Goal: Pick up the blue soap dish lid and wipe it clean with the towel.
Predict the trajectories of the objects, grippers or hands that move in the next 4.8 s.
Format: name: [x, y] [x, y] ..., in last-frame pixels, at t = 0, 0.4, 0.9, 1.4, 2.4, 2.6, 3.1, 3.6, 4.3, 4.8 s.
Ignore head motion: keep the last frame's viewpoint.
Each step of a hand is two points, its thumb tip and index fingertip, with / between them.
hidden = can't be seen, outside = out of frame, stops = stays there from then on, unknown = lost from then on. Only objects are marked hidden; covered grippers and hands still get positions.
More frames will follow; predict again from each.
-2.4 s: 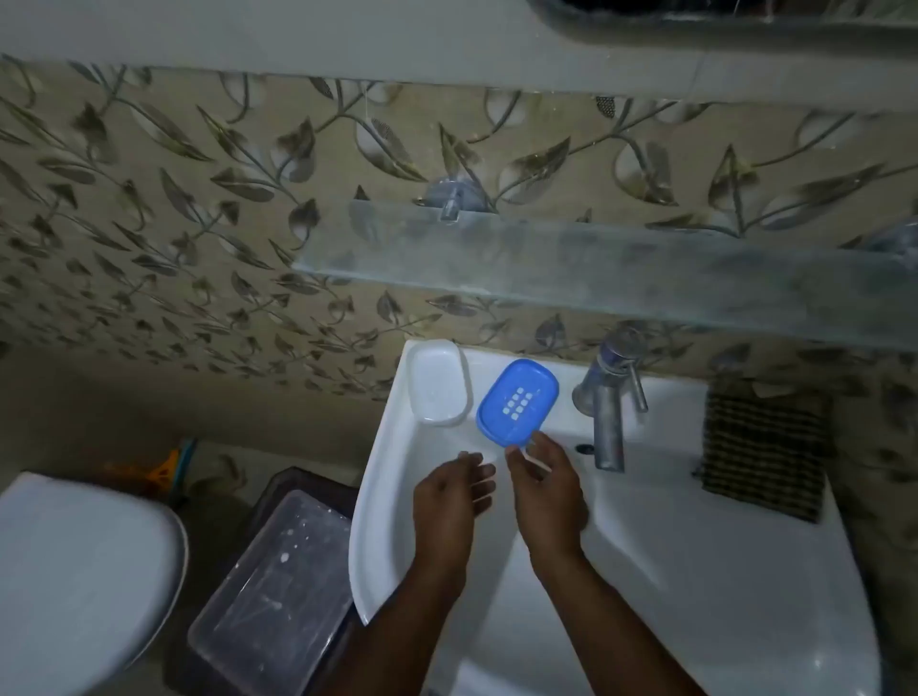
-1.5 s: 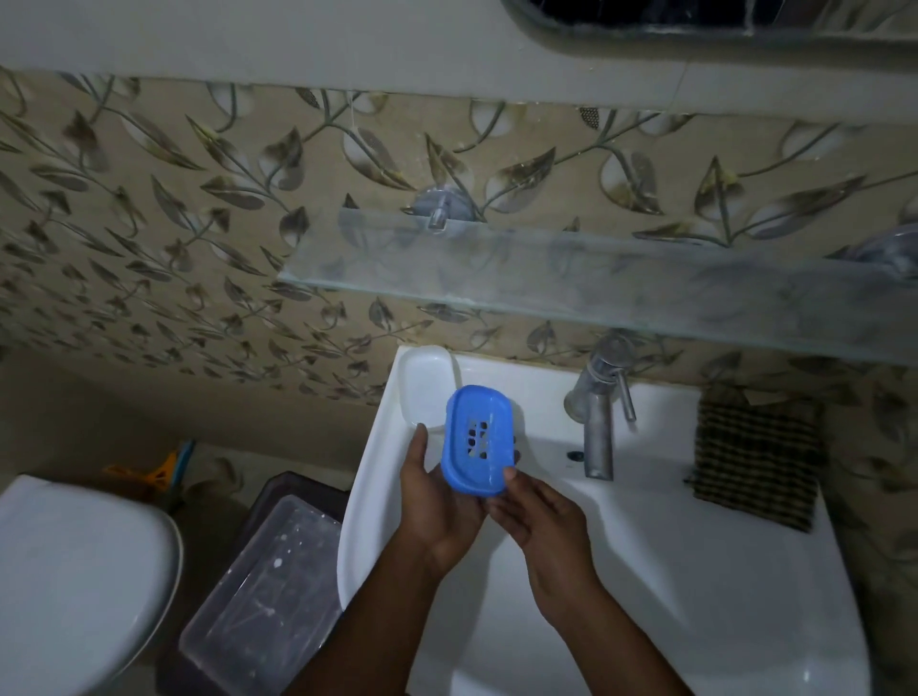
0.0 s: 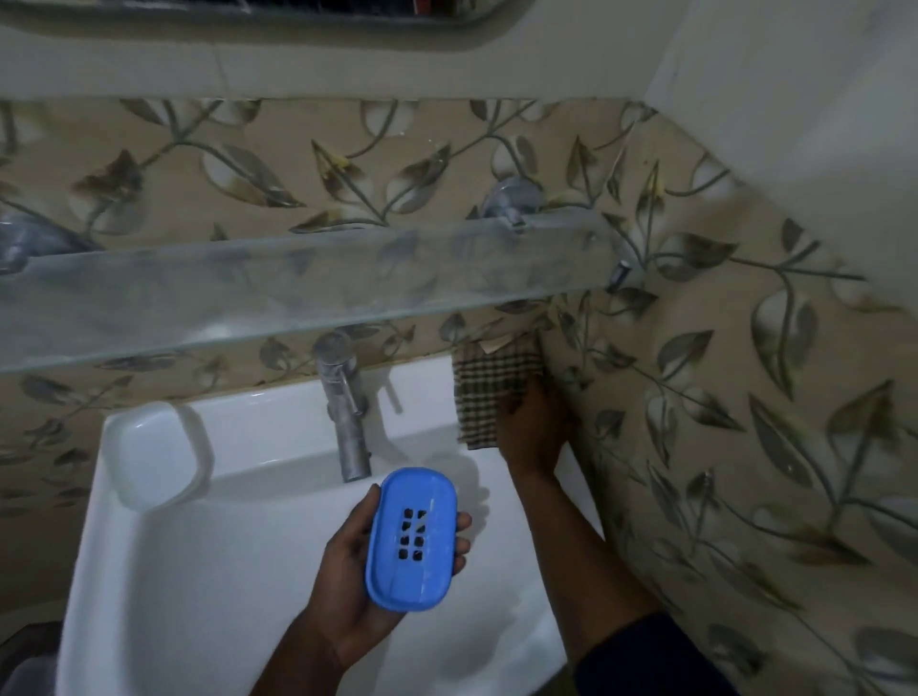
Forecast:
blue slotted soap dish lid: [412, 538] [441, 459] [439, 448] [443, 450] outside outside outside outside outside outside
checked towel: [496, 392] [500, 385] [496, 382] [512, 425] hidden hidden hidden hidden hidden outside
left hand: [401, 503]/[448, 506] [410, 424]/[463, 431] [409, 413]/[455, 419] [405, 414]/[462, 419] outside unknown
right hand: [509, 399]/[522, 385] [514, 395]/[528, 379] [518, 388]/[535, 364] [531, 383]/[523, 392] outside unknown

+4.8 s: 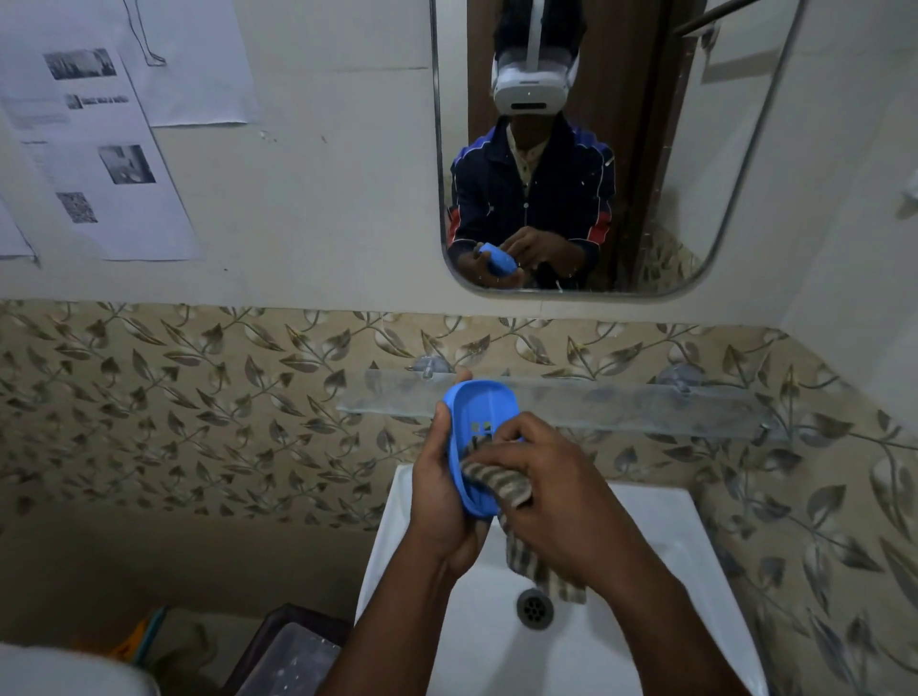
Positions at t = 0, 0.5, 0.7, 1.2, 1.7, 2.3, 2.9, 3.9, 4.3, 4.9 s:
blue slotted soap dish lid: [480, 442] [485, 456] [492, 455] [471, 447] [471, 446] [473, 443] [481, 442] [495, 458] [488, 461] [499, 473]
checked towel: [522, 524] [518, 489] [523, 469] [503, 461] [501, 474] [531, 560] [533, 511] [523, 426] [523, 468] [523, 459]
left hand: [454, 406]/[489, 390] [473, 417]/[502, 397] [478, 419]/[508, 392] [461, 410]/[496, 383] [457, 408]/[492, 383] [443, 408]/[470, 378] [450, 404]/[485, 377] [464, 421]/[506, 402] [466, 420]/[498, 390] [468, 421]/[515, 414]
right hand: [487, 479]/[457, 451] [488, 429]/[481, 415] [524, 403]/[528, 398] [496, 392]/[496, 370] [475, 419]/[470, 400] [490, 479]/[515, 510] [500, 447]/[514, 466] [510, 416]/[514, 396] [511, 408]/[511, 392] [514, 416]/[502, 379]

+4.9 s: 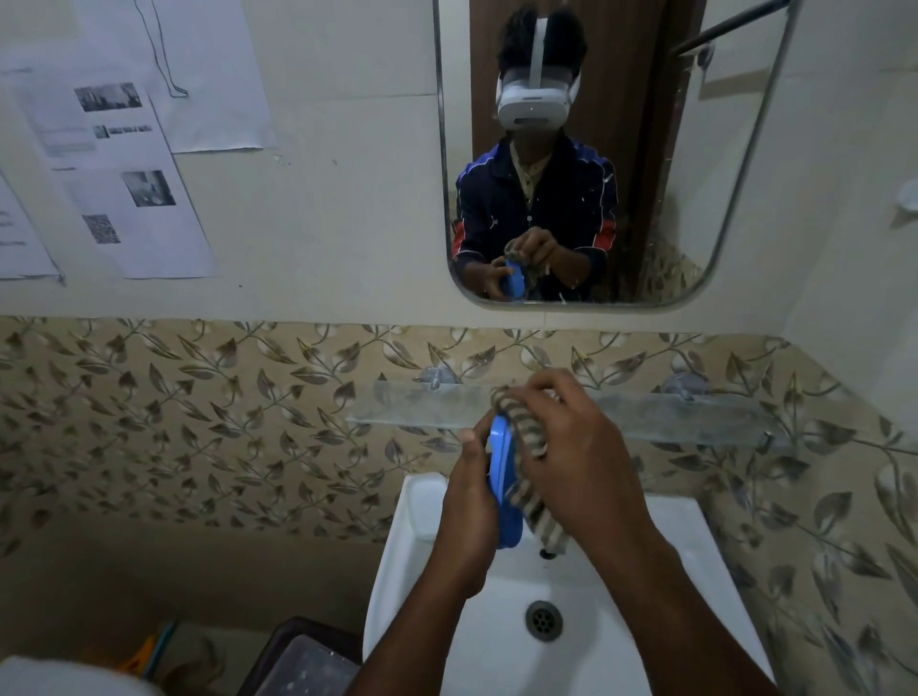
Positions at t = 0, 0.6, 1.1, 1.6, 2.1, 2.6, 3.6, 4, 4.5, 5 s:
blue slotted soap dish lid: [503, 481] [511, 470] [511, 458] [501, 443] [490, 431] [481, 440] [483, 443] [487, 439] [498, 441] [509, 462]
checked towel: [526, 466] [533, 479] [544, 518] [544, 532] [530, 540] [544, 561] [565, 528] [553, 551] [566, 530] [561, 489]
left hand: [473, 431]/[519, 424] [466, 414]/[535, 406] [514, 420]/[522, 397] [509, 405]/[506, 394] [490, 390]/[485, 379] [465, 384]/[461, 369] [431, 408]/[491, 401] [429, 404]/[496, 394] [495, 405]/[526, 402] [518, 428]/[497, 409]
right hand: [517, 425]/[505, 389] [524, 431]/[512, 385] [527, 505]/[502, 466] [521, 507]/[503, 462] [510, 510]/[499, 445] [519, 525]/[500, 476] [547, 473]/[553, 441] [532, 485]/[538, 461] [565, 456]/[567, 439] [537, 427]/[539, 407]

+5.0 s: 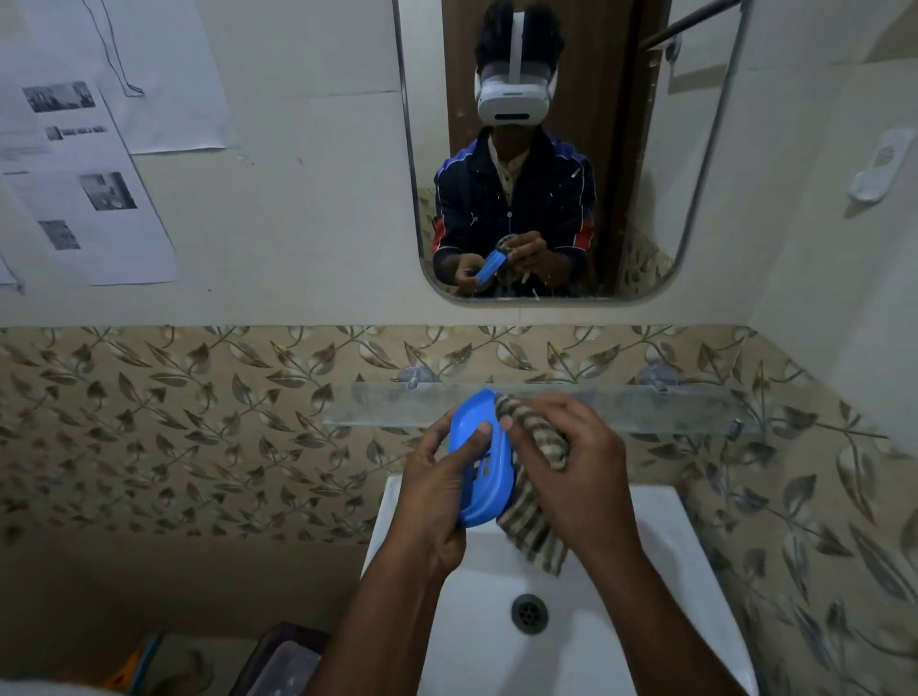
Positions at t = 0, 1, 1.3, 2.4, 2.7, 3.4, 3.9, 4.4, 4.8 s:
blue slotted soap dish lid: [483, 459] [472, 419] [452, 410] [456, 487] [475, 470] [461, 458] [471, 457] [468, 463] [458, 457]
checked towel: [532, 484] [519, 445] [493, 490] [543, 482] [543, 468] [497, 492] [512, 478] [500, 483] [497, 509]
left hand: [490, 425]/[472, 407] [482, 391]/[464, 367] [460, 384]/[445, 360] [485, 465]/[484, 395] [486, 430]/[485, 422] [446, 394]/[503, 394] [450, 393]/[501, 391] [450, 400]/[506, 406] [433, 391]/[499, 400]
right hand: [507, 424]/[510, 403] [498, 384]/[501, 359] [474, 426]/[470, 393] [486, 399]/[473, 402] [506, 405]/[505, 406] [475, 448]/[459, 401] [495, 409]/[488, 394] [486, 454]/[465, 385] [463, 456]/[444, 404]

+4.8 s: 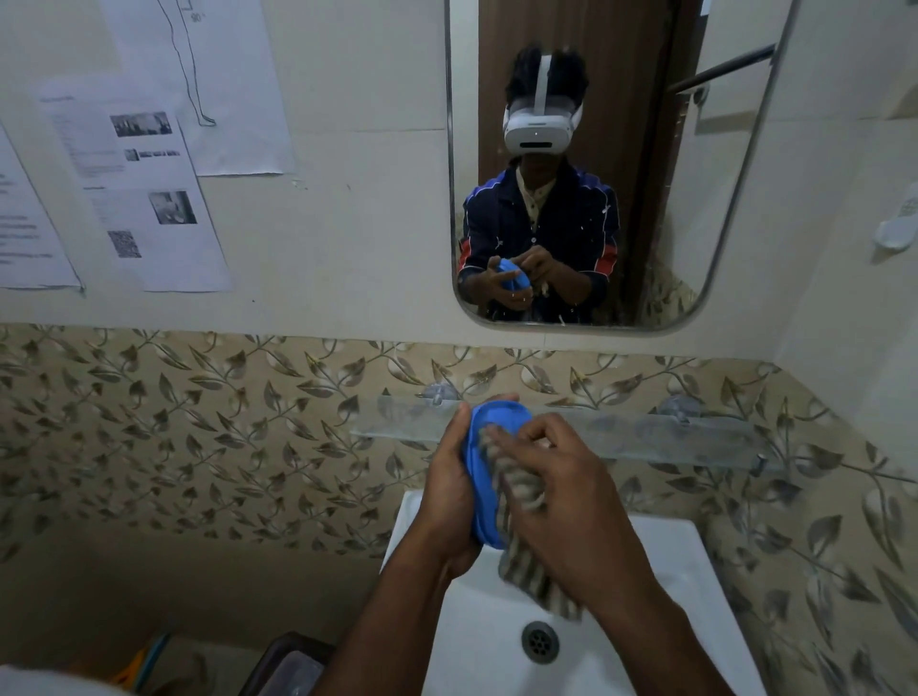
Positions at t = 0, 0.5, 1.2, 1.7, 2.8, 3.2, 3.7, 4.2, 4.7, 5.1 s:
blue slotted soap dish lid: [488, 472] [492, 468] [485, 460] [477, 457] [477, 448] [495, 472] [495, 474] [495, 478] [500, 484] [503, 501]
checked towel: [525, 524] [525, 581] [512, 562] [502, 565] [528, 555] [539, 511] [542, 513] [539, 514] [548, 511] [538, 498]
left hand: [466, 408]/[529, 420] [457, 406]/[510, 411] [453, 398]/[511, 408] [439, 388]/[507, 409] [436, 388]/[507, 395] [464, 403]/[527, 418] [472, 409]/[523, 409] [465, 409]/[530, 421] [473, 419]/[530, 423] [486, 428]/[542, 450]
right hand: [494, 470]/[478, 420] [487, 501]/[473, 476] [478, 504]/[458, 469] [474, 512]/[451, 480] [506, 488]/[502, 468] [531, 431]/[535, 415] [534, 427]/[537, 425] [527, 442]/[529, 429] [536, 430]/[539, 440] [519, 443]/[514, 421]

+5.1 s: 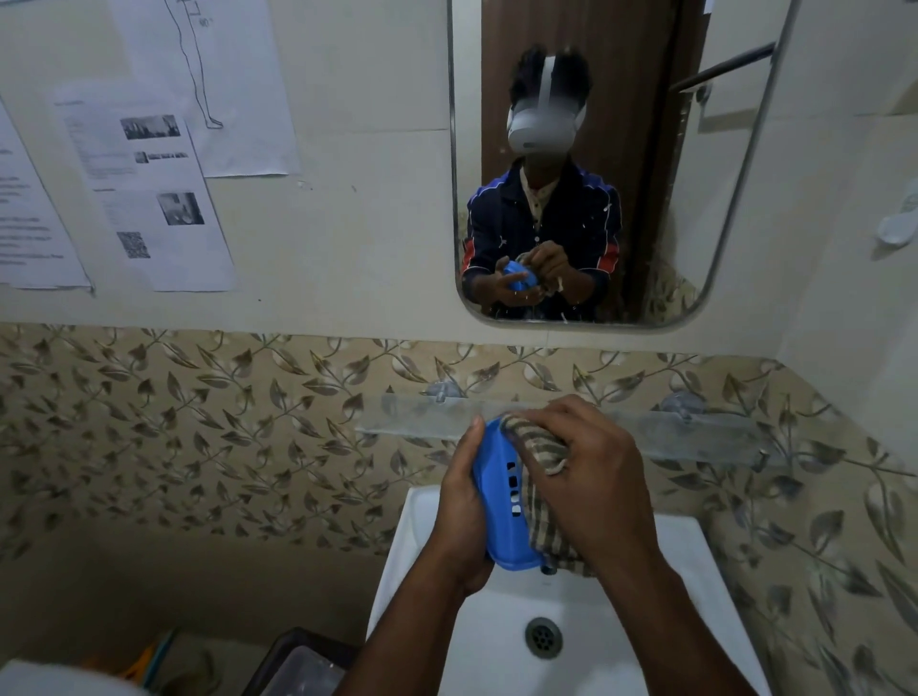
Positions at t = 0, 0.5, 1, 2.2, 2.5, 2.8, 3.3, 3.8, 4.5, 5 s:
blue slotted soap dish lid: [505, 494] [504, 491] [506, 470] [514, 479] [518, 481] [514, 482] [500, 443] [494, 448] [493, 440] [500, 441]
checked towel: [539, 491] [536, 491] [543, 484] [559, 496] [569, 502] [562, 493] [538, 530] [578, 565] [571, 571] [552, 519]
left hand: [488, 422]/[544, 444] [500, 411]/[554, 431] [506, 404]/[557, 416] [509, 414]/[560, 422] [507, 424]/[549, 419] [500, 420]/[547, 416] [474, 404]/[537, 417] [444, 393]/[512, 392] [444, 385]/[517, 387] [450, 389]/[509, 380]
right hand: [520, 436]/[516, 415] [519, 427]/[514, 410] [538, 398]/[539, 392] [537, 426]/[541, 408] [556, 424]/[570, 455] [541, 425]/[541, 411] [496, 474]/[496, 460] [520, 511]/[514, 499] [511, 505]/[513, 516] [540, 457]/[541, 455]

